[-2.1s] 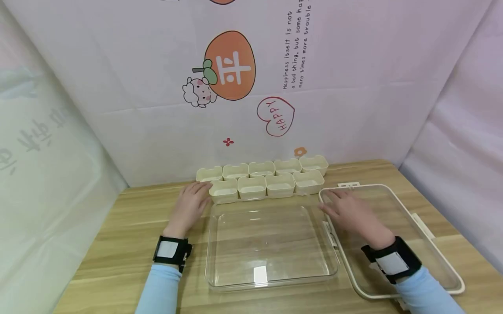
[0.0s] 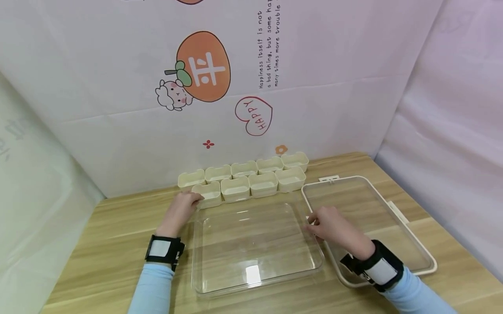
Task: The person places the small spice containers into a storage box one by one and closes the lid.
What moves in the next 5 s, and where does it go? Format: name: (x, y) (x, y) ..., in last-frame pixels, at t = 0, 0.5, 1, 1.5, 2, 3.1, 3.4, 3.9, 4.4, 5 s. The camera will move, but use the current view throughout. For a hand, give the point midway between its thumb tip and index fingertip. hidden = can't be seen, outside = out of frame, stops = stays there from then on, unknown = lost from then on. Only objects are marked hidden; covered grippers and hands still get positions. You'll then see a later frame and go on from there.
small cream spice container: (207, 194) (207, 195) (206, 196) (205, 195) (202, 190) (205, 195) (207, 197) (211, 202) (214, 207) (215, 213)
left hand: (206, 201) (206, 201) (204, 200) (203, 199) (202, 197) (201, 203) (202, 205) (205, 211) (209, 216) (209, 224)

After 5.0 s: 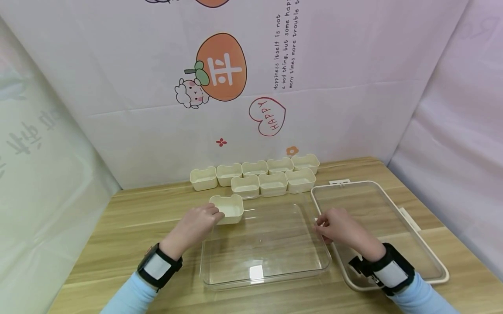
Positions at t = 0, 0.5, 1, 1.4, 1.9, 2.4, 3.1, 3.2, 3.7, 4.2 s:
left hand: (219, 219) (220, 223) (219, 224) (218, 225) (219, 224) (219, 224) (221, 218) (221, 215) (230, 201) (238, 193)

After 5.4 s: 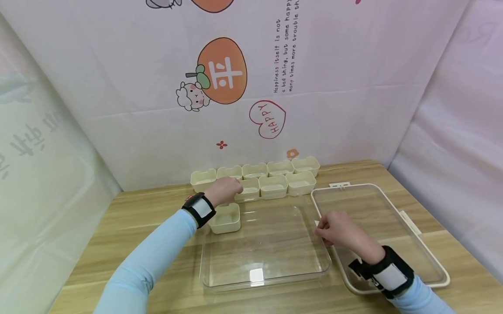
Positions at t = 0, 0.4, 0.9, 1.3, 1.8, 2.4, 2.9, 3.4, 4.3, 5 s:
small cream spice container: (247, 190) (247, 190) (246, 190) (246, 189) (247, 186) (250, 185) (254, 187) (258, 194) (263, 208) (262, 210)
left hand: (237, 194) (238, 195) (238, 196) (238, 194) (239, 191) (242, 190) (244, 194) (247, 201) (253, 213) (253, 216)

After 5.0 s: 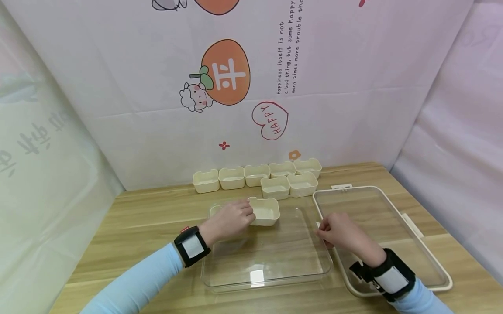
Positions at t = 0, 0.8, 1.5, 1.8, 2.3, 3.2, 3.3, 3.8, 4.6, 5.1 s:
left hand: (255, 217) (251, 219) (248, 221) (247, 222) (246, 221) (260, 209) (262, 206) (270, 192) (271, 186) (269, 186)

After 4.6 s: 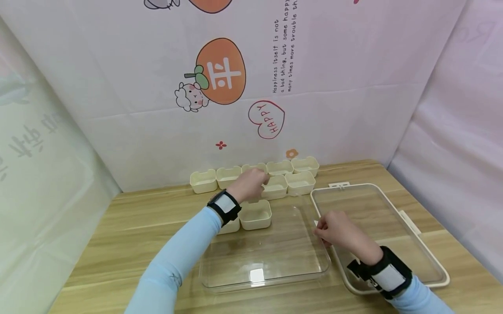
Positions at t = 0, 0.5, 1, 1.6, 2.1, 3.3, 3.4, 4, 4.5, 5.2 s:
small cream spice container: (274, 188) (274, 188) (275, 187) (275, 187) (274, 186) (272, 180) (272, 180) (274, 182) (278, 185) (286, 192)
left hand: (268, 185) (266, 185) (265, 186) (266, 184) (265, 183) (259, 186) (259, 186) (259, 190) (265, 192) (271, 199)

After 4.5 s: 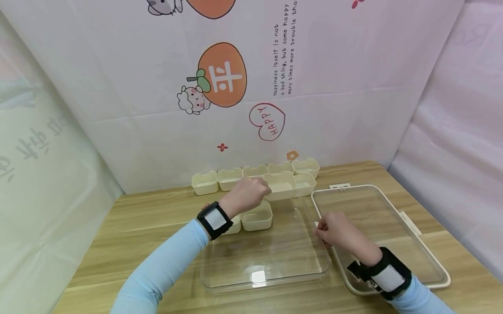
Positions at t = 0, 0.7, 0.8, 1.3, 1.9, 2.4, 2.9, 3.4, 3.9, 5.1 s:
small cream spice container: (279, 186) (286, 192) (287, 194) (291, 200) (292, 205) (291, 209) stops
left hand: (266, 193) (272, 199) (272, 201) (276, 205) (278, 211) (278, 215) (277, 217) (274, 219) (273, 219) (293, 196)

